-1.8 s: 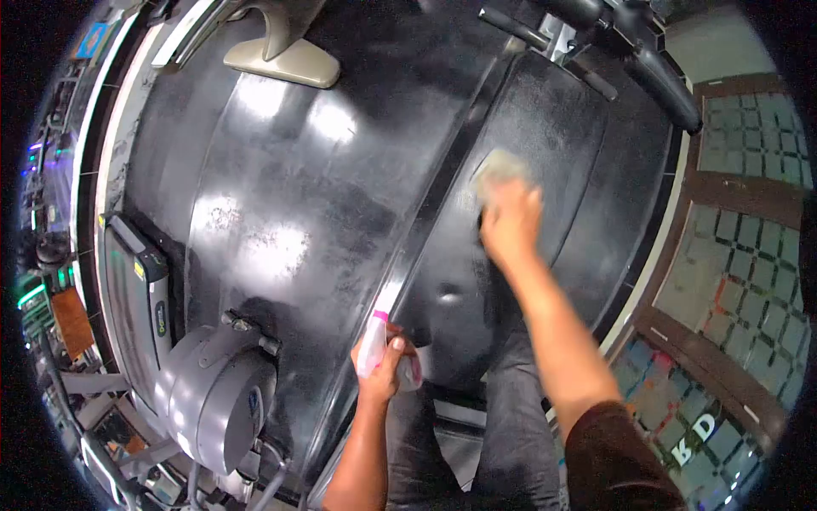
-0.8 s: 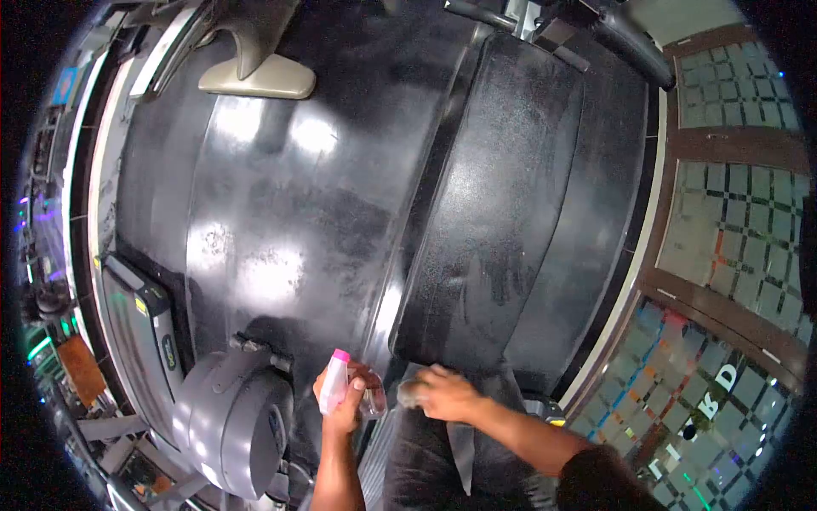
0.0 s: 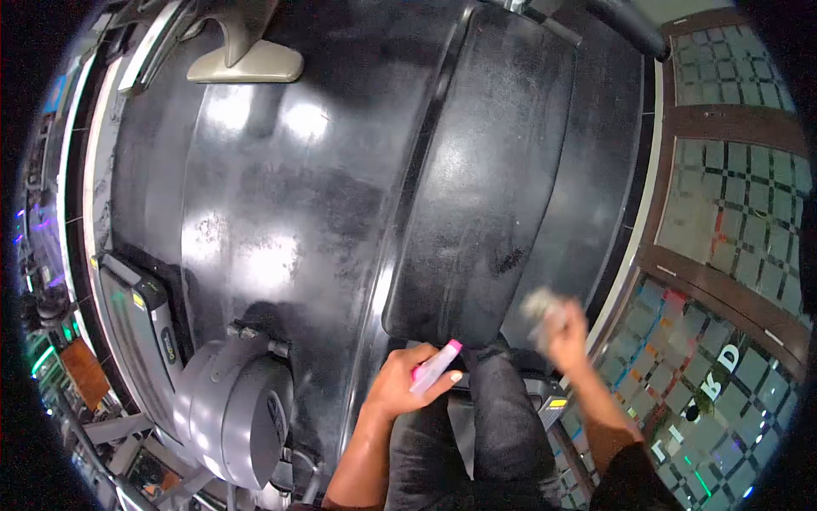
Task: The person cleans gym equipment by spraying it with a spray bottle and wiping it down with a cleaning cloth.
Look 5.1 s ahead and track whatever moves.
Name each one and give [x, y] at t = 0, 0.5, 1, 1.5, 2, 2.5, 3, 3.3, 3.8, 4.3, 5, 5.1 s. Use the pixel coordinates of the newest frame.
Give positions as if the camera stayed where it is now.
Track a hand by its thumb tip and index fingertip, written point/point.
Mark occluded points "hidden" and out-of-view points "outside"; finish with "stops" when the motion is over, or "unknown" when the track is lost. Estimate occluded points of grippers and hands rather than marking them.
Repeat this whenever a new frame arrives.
clear spray bottle with pink nozzle: [433, 369] [375, 380] [382, 392] [423, 305] [431, 293] [430, 286] [423, 281] [426, 264] [291, 296] [268, 292] [250, 213] [255, 193]
beige cleaning cloth: [543, 313] [432, 393] [516, 246] [574, 231] [480, 344] [542, 155] [548, 172] [536, 148] [511, 142] [408, 268] [458, 148] [477, 100]
left hand: [454, 377]/[439, 365] [406, 382]/[392, 371] [410, 386]/[403, 378] [451, 296]/[439, 288] [454, 282]/[444, 277] [450, 273]/[440, 269] [440, 272]/[434, 264] [446, 262]/[439, 256] [307, 288]/[310, 282] [281, 289]/[284, 283] [267, 215]/[271, 214] [273, 194]/[278, 196]
right hand: [539, 316]/[538, 307] [444, 397]/[436, 386] [507, 279]/[509, 258] [569, 237]/[575, 230] [481, 363]/[477, 348] [535, 188]/[533, 167] [556, 197]/[556, 174] [531, 184]/[532, 155] [506, 174]/[511, 155] [412, 273]/[415, 254] [455, 156]/[468, 146] [475, 110]/[489, 104]

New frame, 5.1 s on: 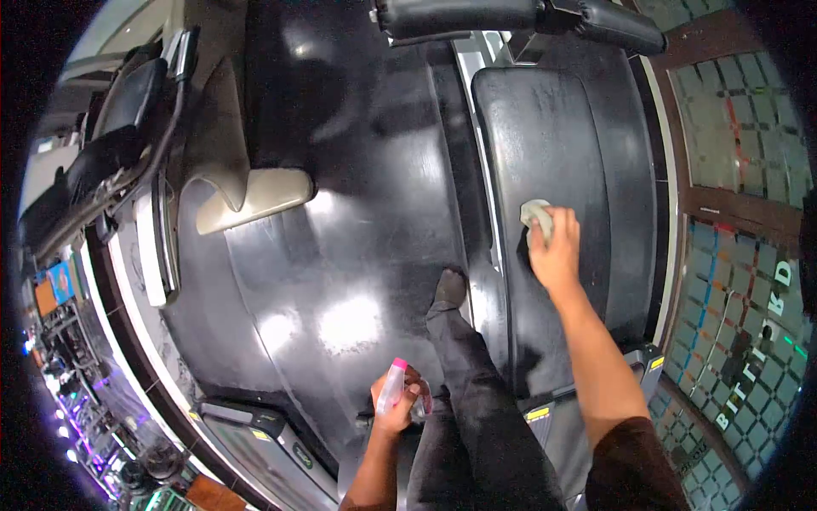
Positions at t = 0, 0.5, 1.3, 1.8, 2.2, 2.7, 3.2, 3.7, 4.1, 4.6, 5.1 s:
clear spray bottle with pink nozzle: [400, 390] [396, 308] [409, 304] [431, 328] [443, 333] [432, 312] [423, 309] [410, 301] [406, 301] [407, 295] [419, 302]
beige cleaning cloth: [536, 218] [534, 207] [470, 274] [456, 373] [451, 372] [504, 297] [515, 284] [526, 303] [522, 292] [538, 313] [515, 257]
left hand: [417, 386]/[417, 381] [414, 299]/[413, 300] [425, 310]/[422, 306] [443, 338]/[441, 337] [451, 341]/[449, 339] [445, 319]/[442, 321] [435, 313]/[433, 312] [422, 306]/[418, 307] [417, 305]/[416, 303] [415, 300]/[410, 304] [429, 303]/[425, 306]
right hand: [538, 230]/[548, 219] [529, 210]/[540, 197] [470, 288]/[481, 276] [458, 371]/[462, 370] [451, 363]/[456, 361] [497, 311]/[502, 298] [511, 285]/[517, 277] [519, 306]/[527, 298] [514, 297]/[524, 291] [527, 317]/[533, 318] [513, 259]/[523, 250]

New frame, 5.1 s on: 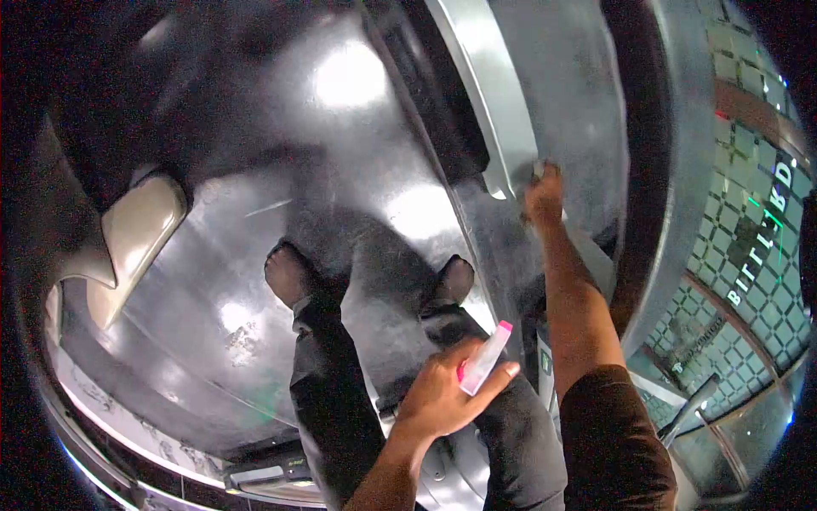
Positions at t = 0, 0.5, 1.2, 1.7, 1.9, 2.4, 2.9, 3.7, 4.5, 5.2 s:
clear spray bottle with pink nozzle: [484, 362] [470, 341] [463, 346] [467, 350] [469, 349] [460, 343] [433, 345] [451, 346] [446, 336] [417, 307]
beige cleaning cloth: [534, 181] [525, 192] [533, 196] [519, 149] [501, 125] [482, 60] [495, 109] [478, 61] [458, 10] [460, 14]
left hand: [515, 367]/[493, 360] [507, 347]/[487, 347] [491, 349]/[472, 343] [504, 348]/[484, 340] [507, 348]/[489, 331] [502, 345]/[480, 322] [486, 345]/[463, 328] [503, 329]/[469, 304] [494, 317]/[463, 297] [452, 279]/[451, 288]
right hand: [531, 185]/[543, 168] [516, 198]/[522, 178] [514, 202]/[529, 177] [516, 143]/[528, 128] [493, 116]/[503, 97] [464, 64]/[475, 38] [485, 106]/[495, 83] [477, 53]/[492, 32] [452, 17]/outside [452, 33]/[439, 7]

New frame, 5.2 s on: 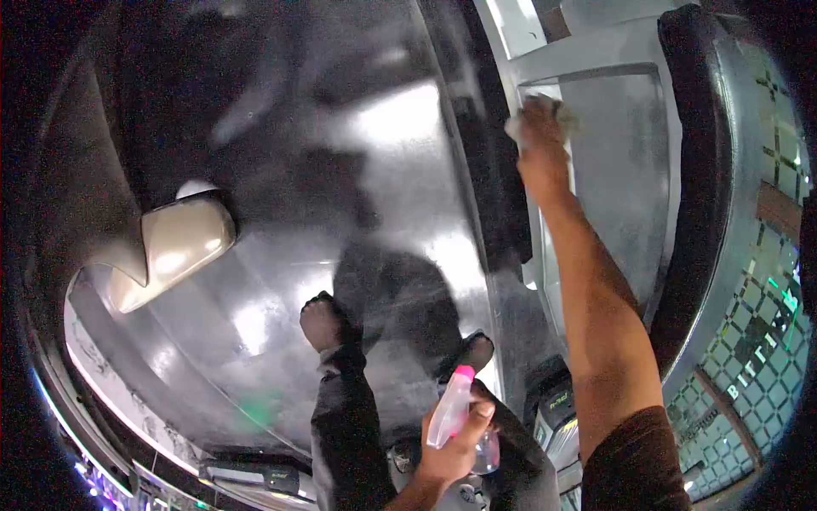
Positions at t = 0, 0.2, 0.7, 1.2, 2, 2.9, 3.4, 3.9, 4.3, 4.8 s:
clear spray bottle with pink nozzle: [457, 416] [450, 418] [437, 422] [446, 449] [473, 461] [431, 474] [445, 473] [463, 467] [448, 469] [399, 484]
beige cleaning cloth: [541, 121] [538, 110] [521, 95] [520, 196] [525, 227] [554, 373] [594, 352] [558, 329] [548, 362] [486, 465]
left hand: [490, 404]/[485, 404] [483, 409]/[476, 407] [473, 421]/[470, 403] [485, 452]/[459, 424] [502, 463]/[480, 429] [466, 476]/[442, 450] [482, 477]/[461, 458] [494, 467]/[477, 447] [483, 470]/[466, 453] [423, 478]/[415, 466]
right hand: [529, 140]/[523, 110] [512, 149]/[503, 129] [510, 155]/[507, 136] [524, 229]/[521, 207] [523, 265]/[525, 255] [557, 380]/[559, 365] [572, 406]/[579, 389] [545, 372]/[552, 356] [554, 387]/[560, 375] [514, 452]/[516, 432]

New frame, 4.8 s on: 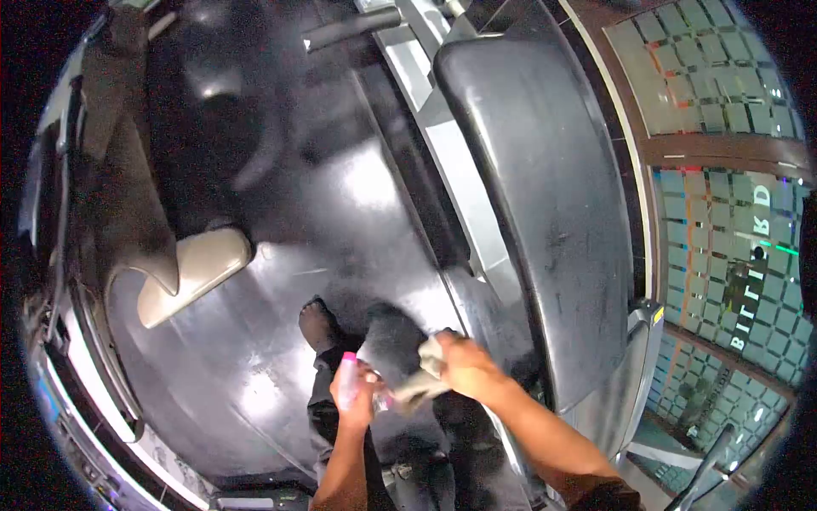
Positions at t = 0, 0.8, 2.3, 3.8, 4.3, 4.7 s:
clear spray bottle with pink nozzle: [356, 385] [302, 431] hidden outside outside outside
beige cleaning cloth: [425, 372] [516, 183] [511, 168] outside outside hidden
left hand: [372, 375]/[368, 371] [328, 425]/[322, 399] outside outside outside outside
right hand: [444, 356]/[445, 343] [524, 177]/[548, 173] [516, 175]/[545, 175] outside outside unknown

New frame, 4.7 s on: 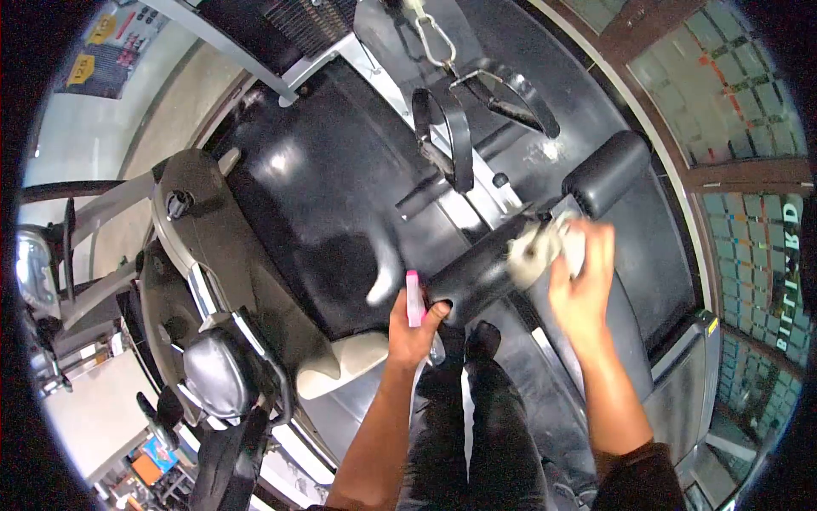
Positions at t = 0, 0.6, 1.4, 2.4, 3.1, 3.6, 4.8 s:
clear spray bottle with pink nozzle: [419, 307] [418, 311] [418, 312] [420, 309] [418, 303] [419, 302] [393, 273]
beige cleaning cloth: [543, 248] [518, 235] [511, 335] [486, 325] [513, 242] [528, 244] [401, 222]
left hand: [448, 304]/[428, 297] [443, 304]/[427, 289] [441, 301]/[416, 283] [442, 304]/[422, 277] [447, 306]/[429, 296] [449, 306]/[430, 293] [411, 269]/[403, 275]
right hand: [545, 263]/[548, 241] [479, 251]/[489, 235] [495, 345]/[498, 334] [488, 315]/[497, 304] [488, 259]/[512, 239] [511, 267]/[528, 243] [409, 226]/[410, 206]

